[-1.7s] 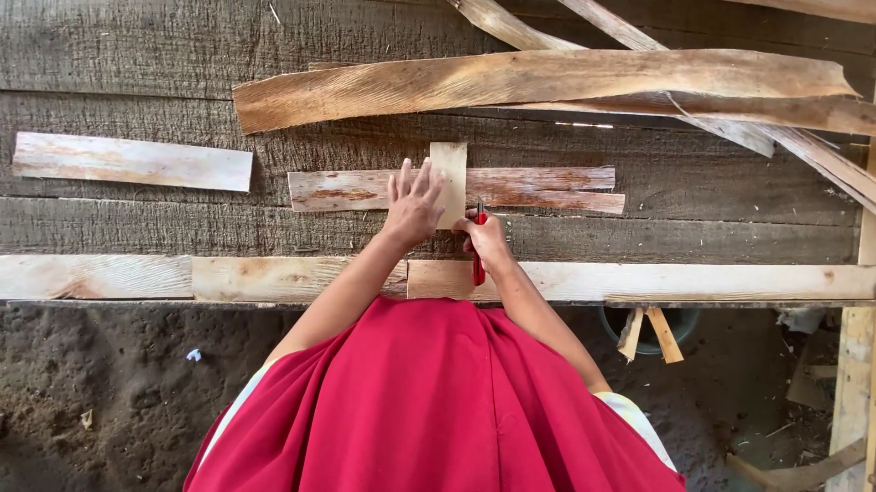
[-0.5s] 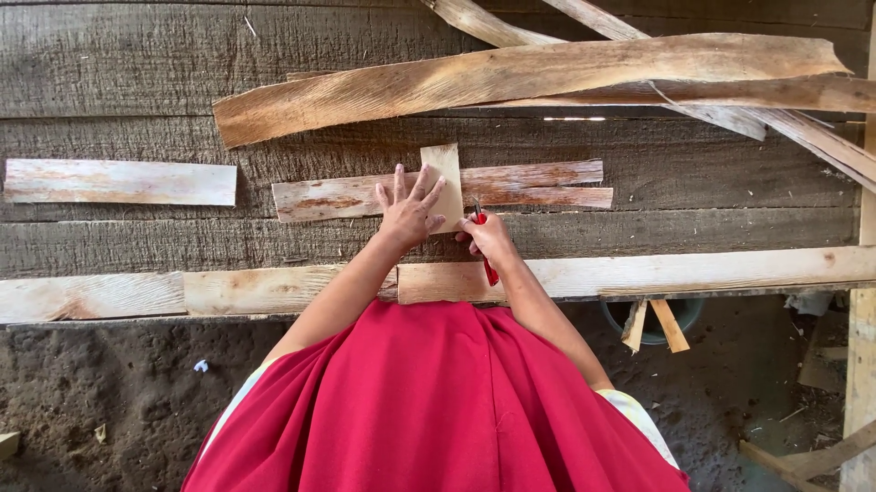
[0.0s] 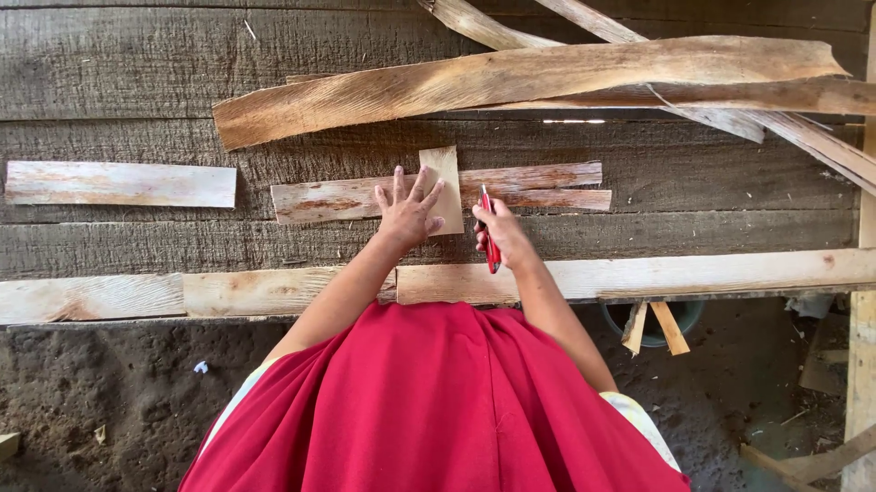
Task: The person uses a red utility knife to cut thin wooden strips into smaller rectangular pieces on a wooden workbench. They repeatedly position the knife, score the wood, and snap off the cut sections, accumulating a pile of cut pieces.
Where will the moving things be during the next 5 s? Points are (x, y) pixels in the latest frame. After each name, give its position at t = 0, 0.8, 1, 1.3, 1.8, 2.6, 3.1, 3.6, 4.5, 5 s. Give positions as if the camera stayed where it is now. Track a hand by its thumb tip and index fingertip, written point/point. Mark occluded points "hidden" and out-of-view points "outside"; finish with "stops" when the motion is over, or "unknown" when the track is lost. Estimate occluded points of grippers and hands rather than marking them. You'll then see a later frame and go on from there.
red utility knife: (489, 232) (478, 216) (483, 212) (481, 204) (469, 193) (466, 201) (474, 212) (463, 187) (469, 187) (465, 202)
right hand: (477, 207)/(481, 205) (462, 223)/(474, 204) (463, 212)/(478, 201) (471, 201)/(483, 200) (458, 199)/(470, 196) (459, 218)/(469, 209) (465, 223)/(476, 218) (455, 203)/(467, 191) (463, 198)/(472, 193) (456, 216)/(468, 208)

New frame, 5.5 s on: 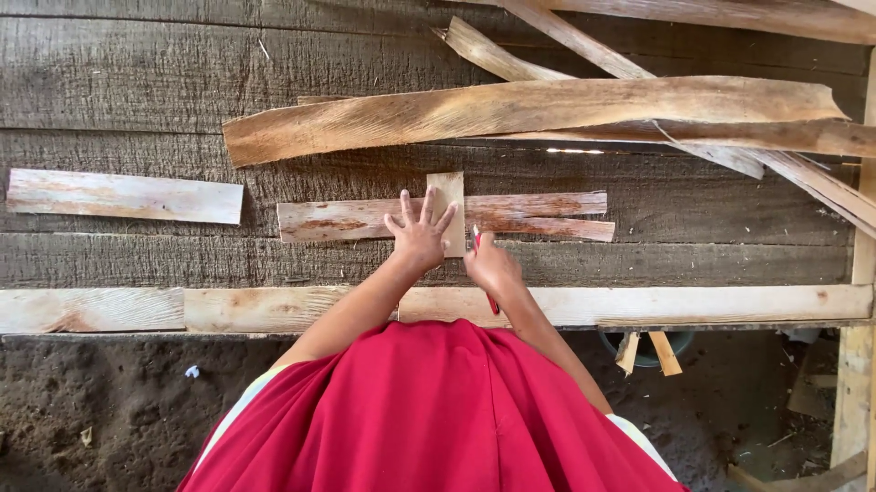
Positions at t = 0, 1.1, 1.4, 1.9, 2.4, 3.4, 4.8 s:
red utility knife: (478, 245) (471, 248) (478, 214) (469, 213) (469, 247) (539, 242) (473, 214)
right hand: (470, 254)/(480, 250) (469, 260)/(475, 257) (471, 226)/(479, 223) (462, 229)/(472, 218) (472, 263)/(476, 253) (536, 222)/(555, 220) (459, 227)/(476, 221)

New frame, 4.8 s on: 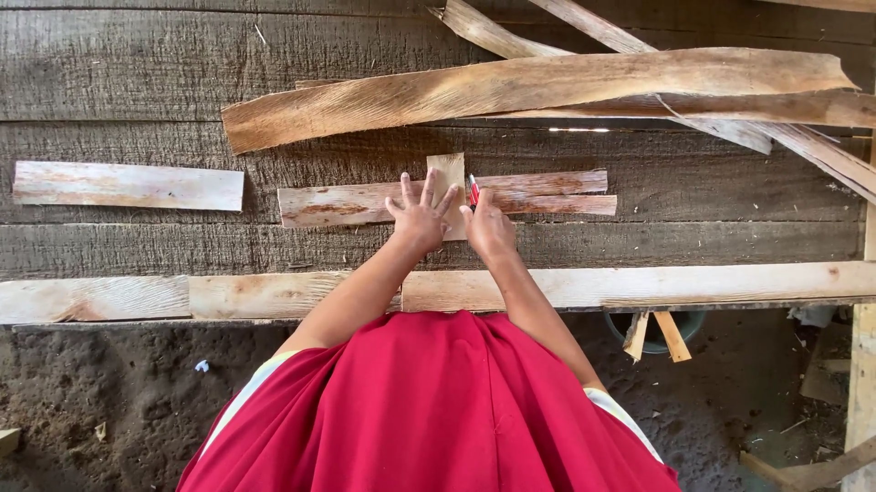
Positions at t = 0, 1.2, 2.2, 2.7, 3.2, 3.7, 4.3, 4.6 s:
red utility knife: (474, 197) (471, 204) (474, 171) (490, 187) (498, 189) (505, 188) (473, 182) (395, 192)
small tan rectangular template: (446, 195) (443, 192) (505, 170) stops
pale wood strip with brown blotches: (370, 204) (361, 204) (394, 200) (405, 190) (413, 187) (402, 177) (397, 195) (394, 206)
left hand: (449, 228)/(453, 189) (404, 212)/(409, 174) (326, 185)/(278, 166) (327, 169)/(334, 173) (360, 177)/(367, 178) (365, 182)/(369, 178) (341, 193)/(328, 184) (342, 199)/(327, 179)
right hand: (459, 211)/(476, 204) (453, 229)/(469, 221) (458, 204)/(463, 193) (470, 208)/(476, 207) (476, 208)/(485, 204) (481, 200)/(495, 198) (460, 199)/(466, 192) (385, 226)/(403, 204)

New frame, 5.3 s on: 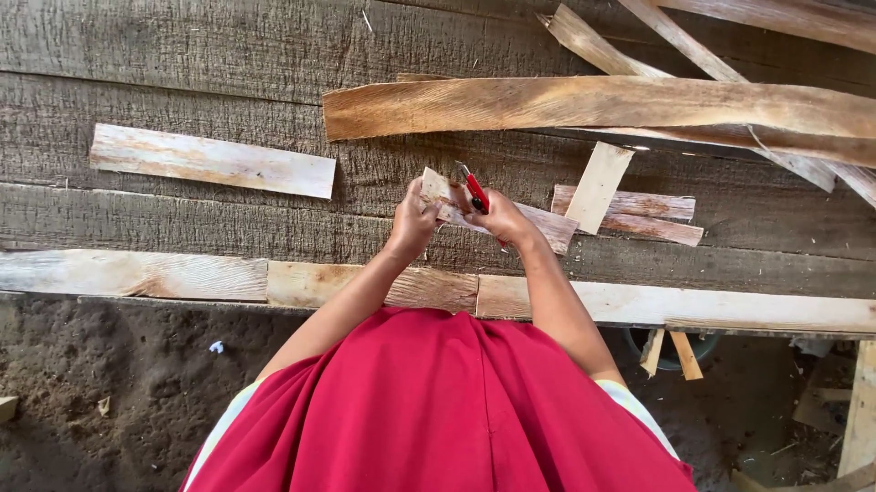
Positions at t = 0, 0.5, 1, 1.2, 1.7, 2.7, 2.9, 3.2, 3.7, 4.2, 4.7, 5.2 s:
red utility knife: (475, 191) (476, 191) (513, 203) (514, 207) (509, 204) (532, 196) (533, 194) (545, 194) (554, 191) (535, 182) (480, 163) (359, 162)
pale wood strip with brown blotches: (493, 213) (493, 211) (470, 208) (464, 197) (466, 199) (480, 212) (485, 211) (489, 212) (494, 214) (479, 194) (376, 180) (262, 151)
left hand: (438, 206)/(428, 180) (437, 207)/(424, 181) (422, 185)/(421, 189) (414, 175)/(415, 176) (429, 186)/(429, 181) (422, 177)/(432, 187) (422, 169)/(433, 185) (420, 166)/(434, 181) (423, 165)/(437, 185) (456, 192)/(455, 191) (302, 184)/(299, 183) (276, 207)/(245, 188)
right hand: (462, 228)/(472, 214) (454, 229)/(466, 214) (503, 242)/(509, 227) (496, 241)/(507, 230) (491, 235)/(502, 223) (507, 222)/(524, 211) (508, 224)/(524, 215) (519, 218)/(535, 210) (529, 217)/(546, 208) (517, 210)/(529, 203) (464, 193)/(473, 183) (346, 186)/(359, 170)

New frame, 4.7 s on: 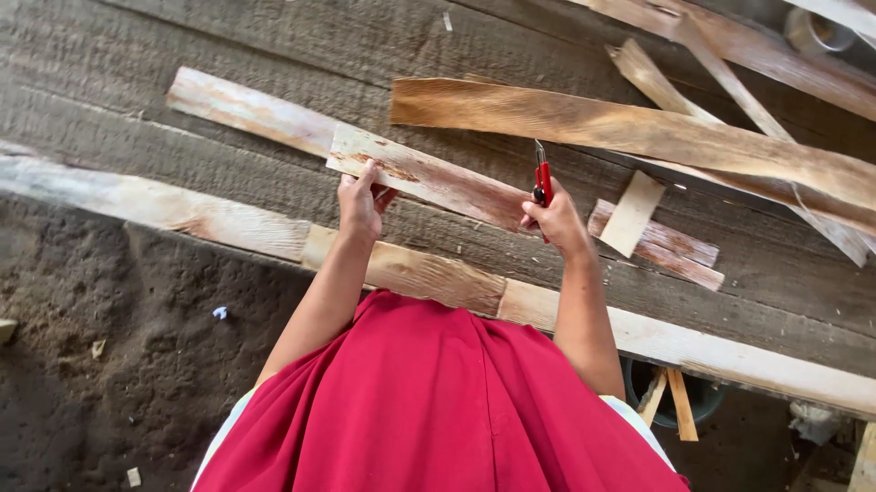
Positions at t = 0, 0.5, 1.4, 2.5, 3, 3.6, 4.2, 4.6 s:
red utility knife: (542, 179) (425, 158) (488, 190) (648, 251) (627, 242) (687, 242) (800, 231) (837, 188)
small tan rectangular template: (632, 213) (632, 213) (632, 213) (644, 225) (630, 220) (676, 223) (641, 246) (641, 246)
pale wood strip with brown blotches: (434, 179) (338, 132) (310, 124) stops
long wide curved brown strip: (654, 131) (654, 131) (654, 131) (654, 131) (654, 131) (654, 131) (654, 131) (705, 136)
long narrow brown strip: (725, 178) (725, 178) (725, 178) (725, 178) (725, 178) (725, 178) (725, 178) (722, 199)
left hand: (371, 165)/(366, 165) (340, 182)/(315, 160) (447, 209)/(452, 199) (606, 261)/(602, 244) (605, 238)/(593, 234) (661, 233)/(653, 221) (636, 215)/(632, 201) (632, 177)/(617, 169)
right hand: (521, 204)/(531, 196) (409, 177)/(422, 166) (469, 193)/(476, 200) (641, 274)/(657, 238) (619, 263)/(634, 234) (689, 267)/(689, 253) (774, 230)/(784, 222) (823, 177)/(832, 161)

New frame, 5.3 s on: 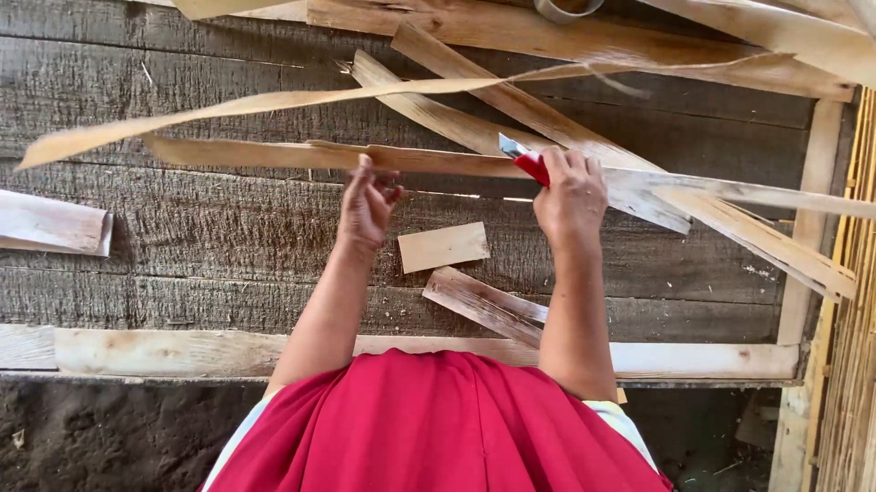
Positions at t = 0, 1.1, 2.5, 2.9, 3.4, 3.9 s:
red utility knife: (528, 163) (447, 288) (467, 285) (505, 263) (500, 262) (468, 277)
short split reddish wood strip: (490, 307) (494, 315) (490, 308) (502, 290) (497, 292) (475, 306)
long narrow brown strip: (504, 165) (513, 236) (504, 229) (524, 228) (571, 258) (570, 263)
left hand: (359, 161)/(374, 158) (302, 214)/(312, 218) (319, 219)/(322, 217) (343, 224)/(350, 223) (431, 268)/(436, 278) (410, 274)/(399, 239)
right hand: (550, 191)/(544, 165) (461, 305)/(463, 282) (473, 304)/(484, 289) (502, 287)/(506, 275) (499, 285)/(496, 265) (482, 303)/(471, 285)

